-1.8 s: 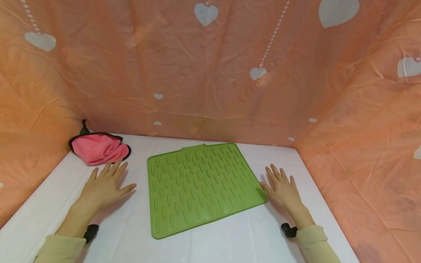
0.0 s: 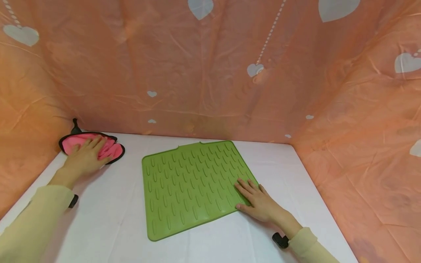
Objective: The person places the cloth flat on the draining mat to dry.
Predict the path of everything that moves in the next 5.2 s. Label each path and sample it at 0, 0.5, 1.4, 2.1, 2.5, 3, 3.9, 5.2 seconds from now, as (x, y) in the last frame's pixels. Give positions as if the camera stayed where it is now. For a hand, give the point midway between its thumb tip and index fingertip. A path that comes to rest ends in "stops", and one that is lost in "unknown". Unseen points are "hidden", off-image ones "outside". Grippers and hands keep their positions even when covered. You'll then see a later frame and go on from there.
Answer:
pink cloth with black trim: (91, 147) (92, 148) (97, 147) (119, 131) (155, 133) (201, 160) (201, 184) (199, 183)
left hand: (106, 148) (109, 151) (111, 145) (120, 128) (154, 133) (200, 164) (210, 189) (189, 159)

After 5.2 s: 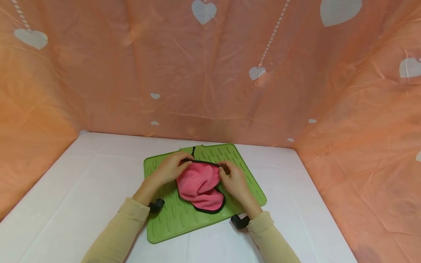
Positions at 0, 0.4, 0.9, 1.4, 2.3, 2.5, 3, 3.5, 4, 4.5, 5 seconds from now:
pink cloth with black trim: (200, 185) (200, 178) (198, 175) (196, 178) (193, 173) stops
left hand: (190, 161) (179, 150) (173, 151) (167, 160) (162, 152) (161, 151) (182, 158) (203, 195) (195, 185) (187, 177) (179, 174)
right hand: (215, 166) (220, 162) (229, 160) (223, 167) (218, 162) (223, 159) (224, 163) (213, 175) (210, 179) (201, 176) (198, 180)

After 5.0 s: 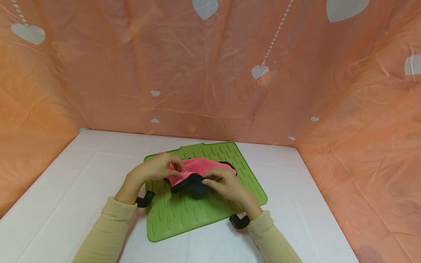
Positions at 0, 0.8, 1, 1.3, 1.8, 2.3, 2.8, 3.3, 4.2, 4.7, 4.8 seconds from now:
left hand: (181, 175) (194, 187) (194, 185) (193, 183) (191, 180) (191, 179) (191, 183) (187, 188) (189, 185) (183, 193) (181, 194)
right hand: (200, 182) (199, 183) (198, 183) (204, 182) (219, 169) (222, 167) (229, 149) (227, 146) (215, 178) (208, 162) (203, 161)

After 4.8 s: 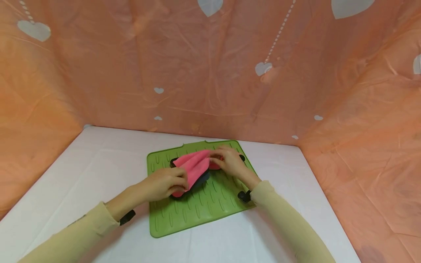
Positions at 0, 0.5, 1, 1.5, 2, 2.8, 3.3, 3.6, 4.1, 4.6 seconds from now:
pink cloth with black trim: (197, 167) (197, 168) (198, 168) (203, 168) (208, 174) (209, 177) (210, 179) (209, 179) (212, 183) (212, 183)
left hand: (183, 191) (180, 196) (179, 196) (181, 187) (185, 197) (168, 192) (171, 192) (171, 193) (178, 208) (175, 218)
right hand: (206, 159) (200, 167) (204, 176) (216, 170) (226, 196) (244, 197) (241, 198) (245, 192) (254, 185) (253, 187)

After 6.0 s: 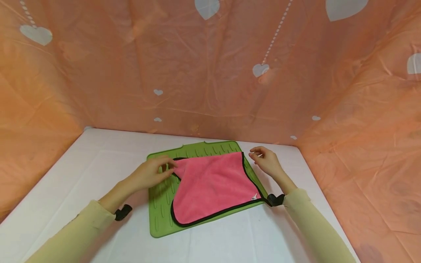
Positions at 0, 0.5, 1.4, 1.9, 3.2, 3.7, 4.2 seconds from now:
pink cloth with black trim: (212, 186) (212, 186) (209, 183) (208, 187) (208, 183) (207, 181) (205, 181)
left hand: (173, 170) (169, 159) (167, 150) (164, 159) stops
right hand: (248, 153) (239, 152) (239, 153) (235, 166) (232, 149) (229, 145) (226, 147)

